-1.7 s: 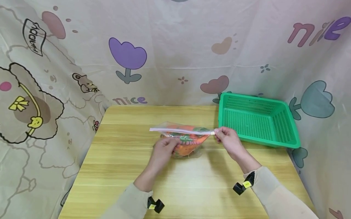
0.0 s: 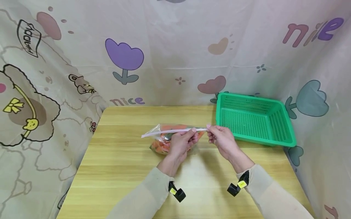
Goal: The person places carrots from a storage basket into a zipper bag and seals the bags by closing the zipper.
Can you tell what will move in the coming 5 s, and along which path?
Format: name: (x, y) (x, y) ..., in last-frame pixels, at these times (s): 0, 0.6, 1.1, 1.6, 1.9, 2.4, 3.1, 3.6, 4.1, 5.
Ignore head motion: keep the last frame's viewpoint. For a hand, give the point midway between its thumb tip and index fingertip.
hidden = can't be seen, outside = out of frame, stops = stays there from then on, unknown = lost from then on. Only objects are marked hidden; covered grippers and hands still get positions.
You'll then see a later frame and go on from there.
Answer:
clear zipper bag of carrots: (174, 139) (174, 139) (174, 139) (175, 139) (174, 139) (175, 138) (177, 138) stops
left hand: (193, 131) (192, 131) (193, 133) (185, 130) (183, 129) (184, 130) (179, 128) (175, 128) (171, 127) (164, 130)
right hand: (204, 129) (202, 130) (204, 131) (203, 127) (202, 128) (203, 128) (205, 126) (207, 125) (210, 123) (210, 126)

